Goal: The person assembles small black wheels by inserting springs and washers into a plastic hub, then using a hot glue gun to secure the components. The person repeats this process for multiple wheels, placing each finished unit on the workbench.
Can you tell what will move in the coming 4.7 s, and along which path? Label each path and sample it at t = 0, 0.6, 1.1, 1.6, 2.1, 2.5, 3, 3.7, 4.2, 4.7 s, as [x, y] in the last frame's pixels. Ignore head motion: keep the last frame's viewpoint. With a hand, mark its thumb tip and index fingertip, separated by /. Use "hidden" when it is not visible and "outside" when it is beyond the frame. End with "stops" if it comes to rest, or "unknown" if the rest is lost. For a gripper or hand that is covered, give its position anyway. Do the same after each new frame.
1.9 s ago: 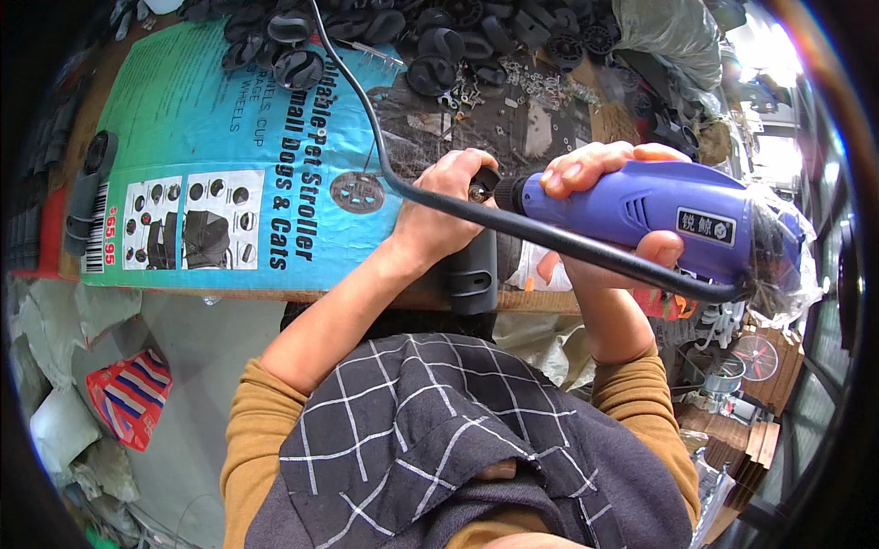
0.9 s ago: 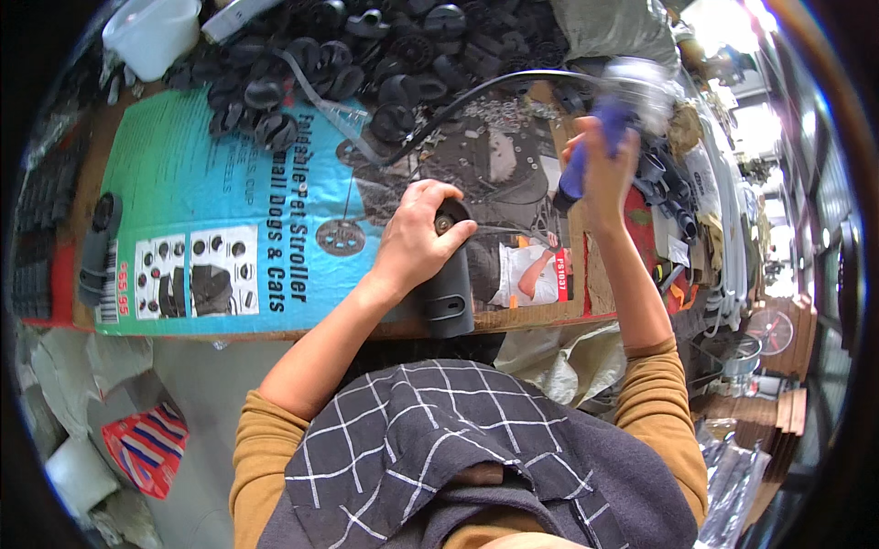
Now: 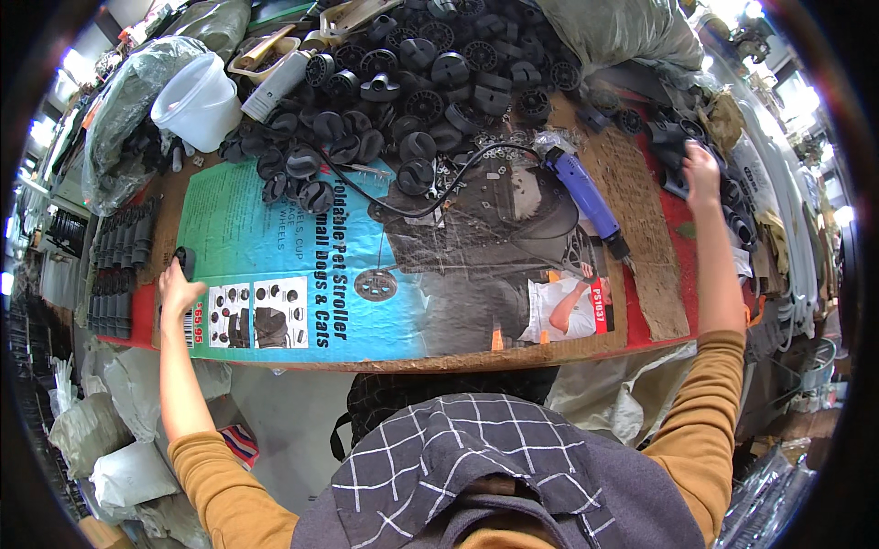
dark gray tube housing with round hub: [180, 279] [367, 312] [472, 297] [478, 291] [475, 280] [475, 281] [471, 286] stops
black round hinge cap with socket: hidden hidden hidden hidden [497, 101] [511, 172] [472, 179] [527, 188] [527, 188] [543, 207]
metal coil spring: hidden hidden hidden hidden hidden hidden hidden [496, 209] [477, 245] [473, 249]
left hand: [197, 282]/[172, 252] [384, 312]/[339, 251] [492, 294]/[458, 231] [497, 285]/[459, 231] stops
right hand: [690, 143]/[685, 145] [508, 164]/[526, 165] [501, 254]/[503, 235] [484, 266]/[478, 232] [500, 100]/[509, 96] [542, 170]/[548, 167] [488, 202]/[481, 174] [501, 212]/[503, 199] [495, 250]/[502, 230] [558, 218]/[562, 193]

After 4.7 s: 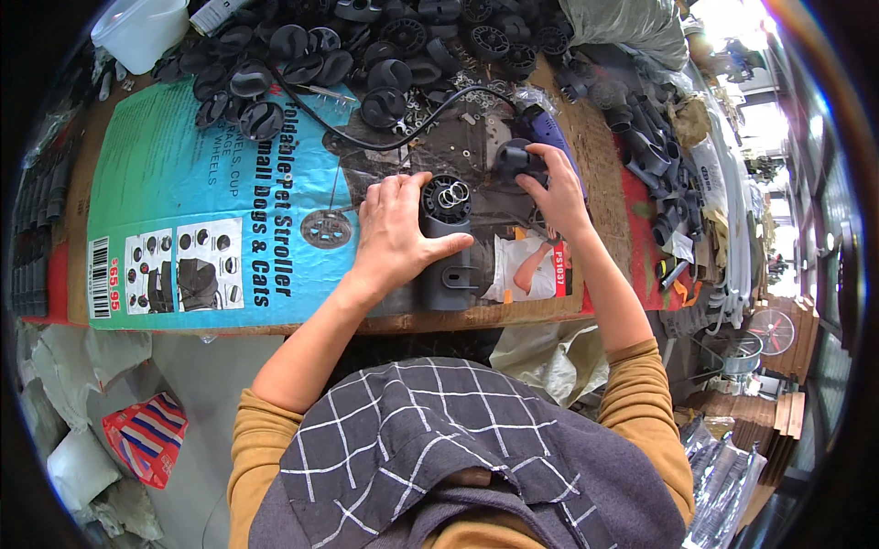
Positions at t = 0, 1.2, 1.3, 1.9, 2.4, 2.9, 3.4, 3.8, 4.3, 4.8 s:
dark gray tube housing with round hub: [446, 243] [446, 263] [447, 263] [484, 273] [471, 270] [423, 274] [424, 260] stops
black round hinge cap with socket: [518, 162] [458, 202] [463, 210] [532, 235] [506, 273] [431, 227] [497, 195] [492, 197] stops
metal coil spring: [452, 195] [452, 195] [452, 195] [452, 195] [452, 195] [452, 195] [452, 195] [451, 195] [417, 218] [423, 214]
left hand: [462, 240]/[419, 174] [456, 216]/[429, 204] [465, 188]/[436, 205] [507, 231]/[486, 205] [510, 273]/[457, 237] [455, 170]/[419, 204] [422, 264]/[392, 191] [428, 263]/[396, 194] stops
right hand: [526, 175]/[534, 151] [455, 224]/[453, 188] [457, 224]/[456, 192] [491, 276]/[471, 217] [470, 301]/[473, 258] [436, 239]/[444, 193] [492, 203]/[503, 172] [457, 199]/[455, 181] [439, 222]/[427, 209] [493, 197]/[481, 176]

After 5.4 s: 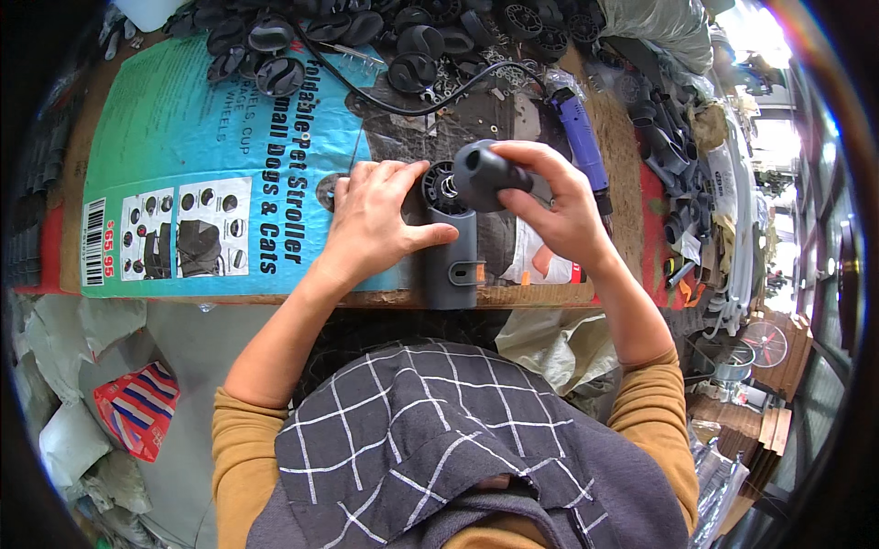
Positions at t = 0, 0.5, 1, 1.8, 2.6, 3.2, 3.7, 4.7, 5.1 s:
dark gray tube housing with round hub: [450, 239] [452, 249] [445, 252] [480, 247] [449, 248] [446, 248] [451, 249] stops
black round hinge cap with socket: [488, 174] [455, 187] [461, 199] [506, 243] [449, 192] [452, 190] [452, 182] [455, 183] [460, 186]
small silver screw: hidden hidden hidden hidden hidden hidden hidden [473, 114] [466, 187]
left hand: [452, 238]/[419, 164] [438, 212]/[421, 184] [468, 169]/[418, 186] [506, 257]/[466, 204] [471, 209]/[441, 165] [468, 215]/[454, 171] [474, 207]/[449, 156] [476, 198]/[453, 156] [468, 195]/[460, 184]
right hand: [511, 194]/[505, 153] [468, 206]/[456, 171] [460, 211]/[459, 179] [478, 277]/[481, 227] [453, 188]/[444, 182] [518, 101]/[522, 100] [455, 192]/[459, 189] [471, 118]/[476, 117] [494, 170]/[504, 163]

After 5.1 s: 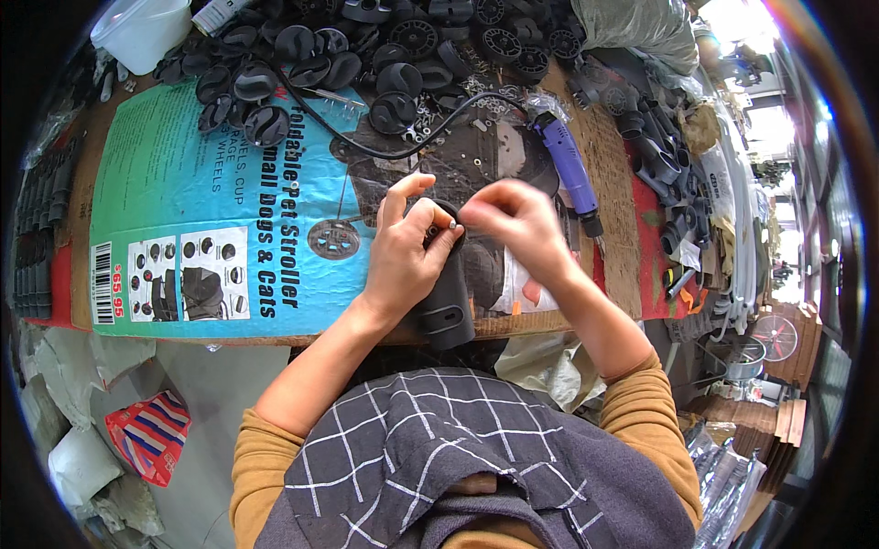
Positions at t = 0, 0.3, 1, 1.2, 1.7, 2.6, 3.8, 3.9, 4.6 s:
purple corded electric screwdriver: [567, 165] [565, 138] [626, 200] [622, 199] [624, 221] [587, 241] [573, 181] stops
dark gray tube housing with round hub: [442, 281] [442, 285] [444, 287] [445, 287] [444, 286] [444, 280] [526, 248] [560, 216] hidden
black round hinge cap with socket: [442, 226] [441, 231] [439, 233] [439, 234] [442, 232] [441, 227] [523, 200] [565, 178] hidden
left hand: [455, 231]/[446, 222] [459, 232]/[450, 219] [458, 232]/[450, 219] [458, 232]/[451, 220] [465, 234]/[451, 219] [458, 232]/[445, 194] [525, 177]/[515, 149] [522, 164]/[514, 144] [491, 94]/[492, 85]
right hand: [479, 204]/[489, 195] [563, 169]/[588, 142] [700, 204]/[629, 134] [693, 204]/[630, 129] [674, 254]/[611, 136] [590, 304]/[535, 141] [525, 234]/[513, 222] [567, 213]/[548, 216] [579, 84]/[575, 77]

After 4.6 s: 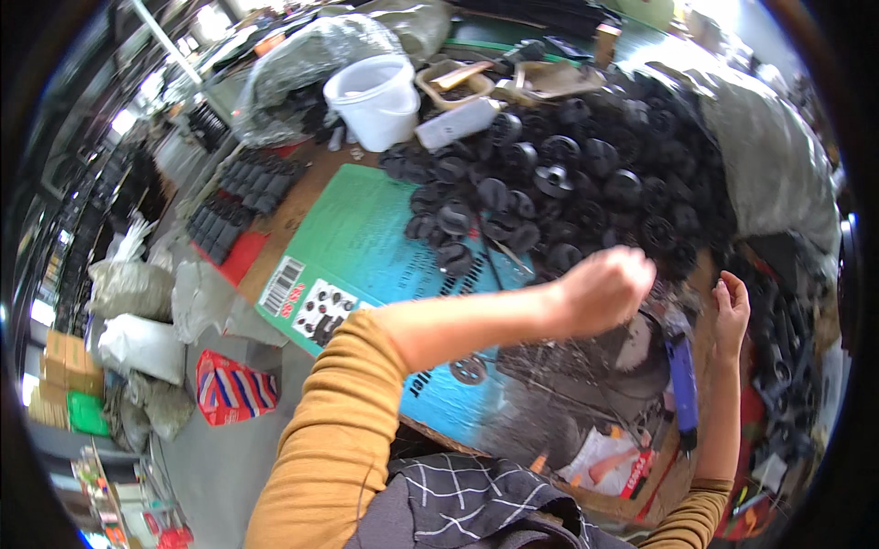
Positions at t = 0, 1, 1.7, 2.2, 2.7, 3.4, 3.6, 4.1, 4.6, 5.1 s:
dark gray tube housing with round hub: hidden [279, 193] [467, 382] [542, 407] stops
dark gray tube housing with round hub: hidden [291, 177] [328, 247] stops
metal coil spring: hidden hidden hidden hidden hidden hidden hidden hidden [612, 267] [572, 372]
left hand: [628, 291]/[631, 283] [295, 201]/[278, 191] [454, 410]/[446, 359] [503, 370]/[498, 338] [544, 283]/[542, 252] [511, 171]/[506, 140] [548, 189]/[542, 154] [443, 423]/[477, 345] [578, 335]/[583, 268] [545, 388]/[551, 356]
right hand: [721, 280]/[721, 271] [616, 224]/[638, 180] [627, 222]/[629, 220] [586, 252]/[590, 246] [562, 196]/[563, 175] [601, 188]/[635, 166] [555, 201]/[578, 167] [638, 186]/[638, 187] [631, 279]/[620, 275] [582, 387]/[593, 368]

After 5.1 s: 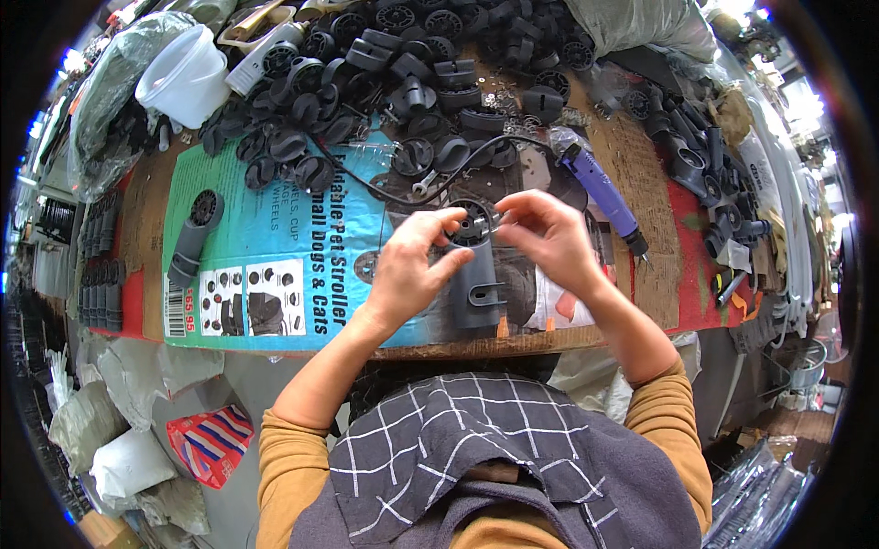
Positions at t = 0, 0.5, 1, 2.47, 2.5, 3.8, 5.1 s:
dark gray tube housing with round hub: [472, 268] [477, 266] [477, 277] [479, 286] [478, 286] [483, 304] [496, 297]
black round hinge cap with socket: hidden hidden hidden [488, 229] [483, 233] [498, 254] [485, 250]
left hand: [465, 248]/[454, 215] [480, 258]/[442, 199] [482, 274]/[447, 212] [482, 273]/[447, 220] [482, 273]/[449, 221] [504, 233]/[488, 237] [505, 251]/[485, 221]
right hand: [502, 231]/[503, 208] [479, 226]/[471, 206] [486, 147]/[490, 129] [508, 246]/[498, 212] [503, 247]/[493, 212] [498, 274]/[508, 220] [498, 245]/[490, 238]

